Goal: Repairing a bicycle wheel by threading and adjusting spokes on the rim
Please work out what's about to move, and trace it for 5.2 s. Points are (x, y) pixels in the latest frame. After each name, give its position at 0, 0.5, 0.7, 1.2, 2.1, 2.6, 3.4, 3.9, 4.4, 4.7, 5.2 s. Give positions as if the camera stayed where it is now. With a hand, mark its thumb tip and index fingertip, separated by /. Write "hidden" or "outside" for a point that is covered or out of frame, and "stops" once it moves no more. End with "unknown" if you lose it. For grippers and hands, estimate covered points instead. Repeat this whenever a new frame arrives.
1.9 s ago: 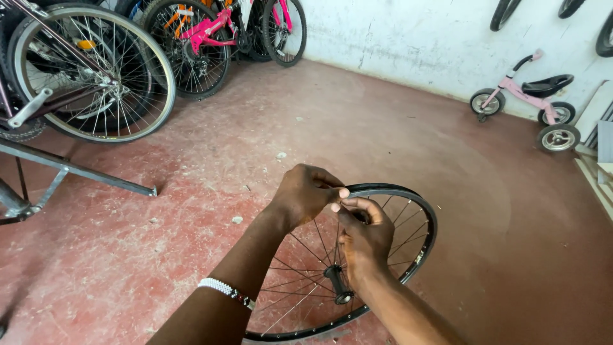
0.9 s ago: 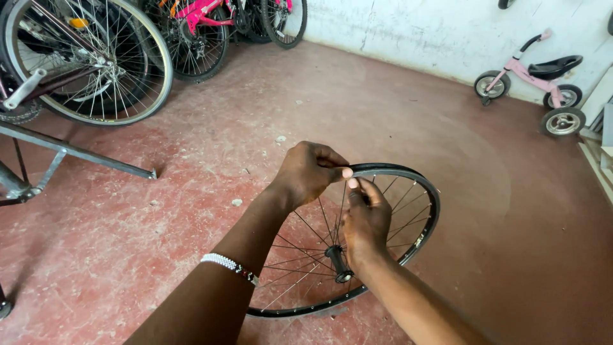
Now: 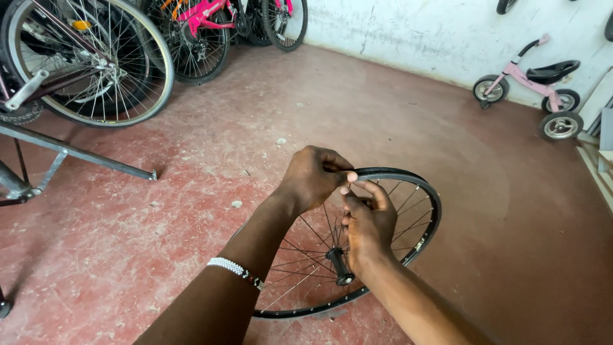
left hand: (353, 181)/(354, 172) (354, 182)/(355, 172) (355, 183)/(355, 173) (351, 180)/(352, 171) (342, 169)/(346, 172) (347, 173)/(348, 168) (344, 162)/(342, 161) (334, 200)/(327, 196) (344, 181)/(332, 182) (345, 179)/(335, 183) (348, 177)/(337, 183)
right hand: (348, 192)/(354, 184) (353, 192)/(356, 185) (349, 191)/(359, 184) (350, 195)/(355, 184) (324, 208)/(320, 194) (326, 208)/(320, 195) (331, 195)/(332, 190) (361, 184)/(356, 182) (332, 197)/(340, 187) (340, 196)/(346, 192) (343, 193)/(352, 189)

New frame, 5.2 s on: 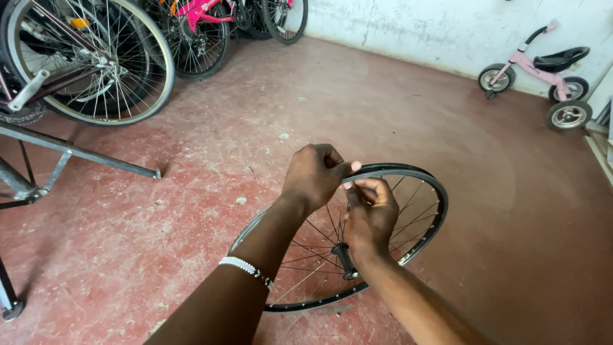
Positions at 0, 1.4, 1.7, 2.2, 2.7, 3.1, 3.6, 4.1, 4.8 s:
small round spoke wrench: hidden (354, 207) (358, 209) (358, 213) (357, 216) (350, 207) (348, 208) (344, 206) (344, 188)
left hand: (352, 169)/(342, 175) (349, 164)/(342, 170) (350, 163)/(340, 169) (345, 160)/(337, 166) (343, 155)/(345, 163) (341, 156)/(341, 165) (340, 157)/(340, 169) (342, 157)/(340, 168) (350, 163)/(345, 171)
right hand: (347, 185)/(356, 181) (350, 178)/(350, 176) (349, 176)/(347, 174) (342, 192)/(344, 185) (359, 196)/(353, 210) (352, 200)/(341, 198) (354, 211)/(339, 198) (355, 205)/(339, 198) (345, 203)/(347, 194)

